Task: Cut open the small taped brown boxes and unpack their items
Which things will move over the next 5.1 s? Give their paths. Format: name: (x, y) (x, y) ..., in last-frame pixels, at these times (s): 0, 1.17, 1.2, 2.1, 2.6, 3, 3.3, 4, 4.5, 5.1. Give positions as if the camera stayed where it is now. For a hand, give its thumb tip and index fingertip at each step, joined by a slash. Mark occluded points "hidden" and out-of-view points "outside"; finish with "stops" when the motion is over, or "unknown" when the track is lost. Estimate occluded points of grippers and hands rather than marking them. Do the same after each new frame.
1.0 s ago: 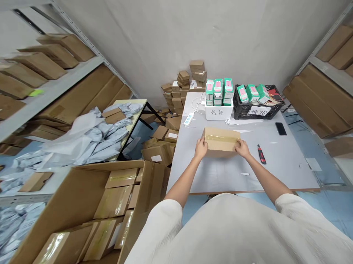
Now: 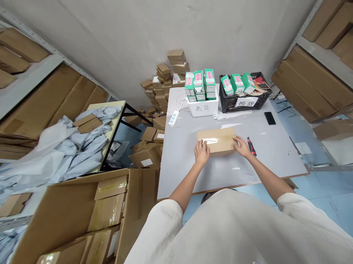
red and black utility knife: (252, 147) (250, 141) (250, 140) (211, 140) (208, 140) (207, 140) (206, 140) (209, 140) (214, 140) (222, 139)
right hand: (235, 144)/(233, 139) (250, 147)/(252, 143) (250, 145)/(251, 142) (213, 141)/(212, 140) (211, 141)/(211, 140) (209, 140)/(211, 140) (208, 141)/(210, 141) (212, 140)/(213, 141) (217, 140)/(218, 140) (224, 139)/(225, 139)

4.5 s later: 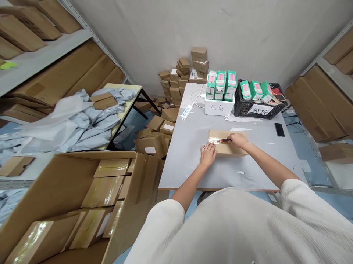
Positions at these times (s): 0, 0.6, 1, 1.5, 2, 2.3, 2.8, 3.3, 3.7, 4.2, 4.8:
red and black utility knife: (226, 140) (233, 140) (244, 141) (255, 141) (255, 142) (255, 142) (251, 142) (259, 152) (258, 146) (254, 146) (253, 145)
left hand: (215, 151)/(217, 145) (215, 151)/(217, 145) (215, 150)/(216, 145) (214, 149)/(217, 145) (238, 153)/(237, 144) (237, 153)/(236, 144) (235, 154)/(237, 144) (236, 154)/(238, 143) (238, 144)/(237, 137) (236, 143)/(236, 131) (237, 140)/(237, 132)
right hand: (229, 141)/(228, 141) (235, 141)/(235, 142) (247, 141)/(245, 142) (258, 143)/(256, 142) (258, 144)/(256, 144) (258, 144)/(255, 144) (255, 144)/(252, 144) (255, 152)/(256, 154) (258, 148)/(258, 150) (256, 149)/(252, 144) (255, 147)/(251, 142)

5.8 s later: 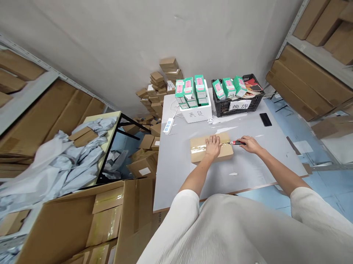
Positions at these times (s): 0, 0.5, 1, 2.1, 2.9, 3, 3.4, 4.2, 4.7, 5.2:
small taped brown cardboard box: (211, 147) (212, 148) (212, 148) (205, 145) (201, 150) (198, 152) stops
red and black utility knife: (238, 142) (240, 135) (219, 136) (214, 140) (215, 139) (216, 141) (223, 141) (224, 143) (231, 148) (231, 146)
left hand: (221, 143)/(219, 136) (221, 144)/(219, 137) (216, 158)/(215, 148) (218, 151)/(207, 142) (208, 161)/(207, 145) (211, 161)/(210, 146) (211, 162)/(212, 149) (211, 163)/(211, 150) (211, 163)/(211, 150) (210, 153)/(209, 143)
right hand: (240, 145)/(236, 140) (242, 138)/(239, 133) (220, 138)/(219, 137) (215, 144)/(216, 143) (217, 144)/(219, 143) (217, 145)/(218, 144) (224, 142)/(225, 144) (227, 143)/(225, 143) (227, 152)/(230, 151) (227, 147)/(230, 147)

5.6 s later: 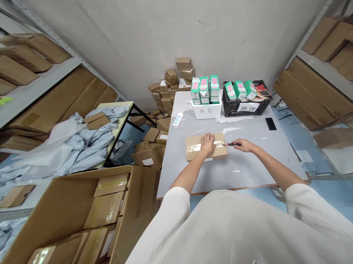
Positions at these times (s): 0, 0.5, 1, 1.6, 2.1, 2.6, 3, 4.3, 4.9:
red and black utility knife: (234, 144) (232, 144) (233, 143) (235, 141) (239, 141) (233, 142) (235, 137) (237, 144) (246, 158)
left hand: (215, 144)/(214, 136) (215, 142)/(214, 134) (214, 142)/(214, 136) (214, 142)/(214, 136) (214, 141)/(213, 137) (214, 142)/(213, 137) (214, 142)/(213, 137) (212, 146)/(213, 138) (196, 152)/(191, 141)
right hand: (233, 145)/(230, 144) (234, 147)/(230, 143) (234, 146)/(231, 141) (237, 143)/(234, 139) (241, 144)/(239, 139) (234, 145)/(231, 141) (237, 140)/(235, 135) (233, 143)/(233, 139) (222, 146)/(220, 137)

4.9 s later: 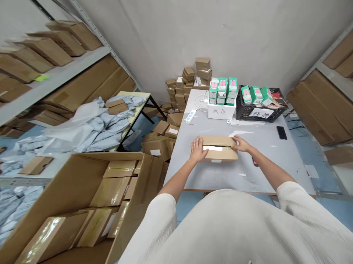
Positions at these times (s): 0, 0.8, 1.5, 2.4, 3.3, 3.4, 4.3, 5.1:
left hand: (207, 149)/(202, 137) (209, 151)/(209, 134) (210, 151)/(209, 133) (209, 150)/(208, 135) (203, 156)/(209, 155) (204, 158)/(209, 158) (210, 160)/(217, 156) (206, 159)/(207, 136)
right hand: (231, 147)/(231, 138) (233, 130)/(237, 133) (231, 137)/(231, 134) (228, 148)/(229, 133) (229, 144)/(231, 131) (230, 143)/(231, 131) (225, 146)/(229, 132) (231, 143)/(233, 131)

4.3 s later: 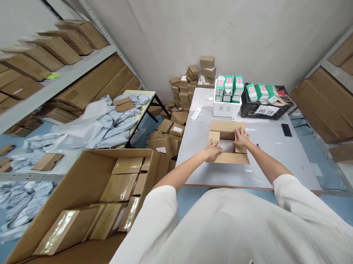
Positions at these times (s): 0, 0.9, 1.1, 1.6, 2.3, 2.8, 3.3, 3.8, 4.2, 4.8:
flat pink phone case: hidden hidden hidden hidden hidden hidden hidden (213, 143) (218, 139) (225, 128)
left hand: (218, 156)/(224, 152) (213, 155)/(213, 133) (210, 154)/(214, 132) (209, 154)/(213, 134) (211, 154)/(215, 134) (212, 155)/(214, 135) (209, 156)/(214, 135) (210, 155)/(214, 134) (211, 151)/(213, 132) (217, 129)/(218, 132)
right hand: (231, 142)/(235, 129) (237, 139)/(239, 128) (244, 138)/(243, 129) (255, 139)/(254, 139) (254, 136)/(253, 129) (219, 151)/(215, 151) (217, 153)/(217, 152) (218, 148)/(218, 147) (225, 136)/(225, 138) (238, 125)/(236, 125)

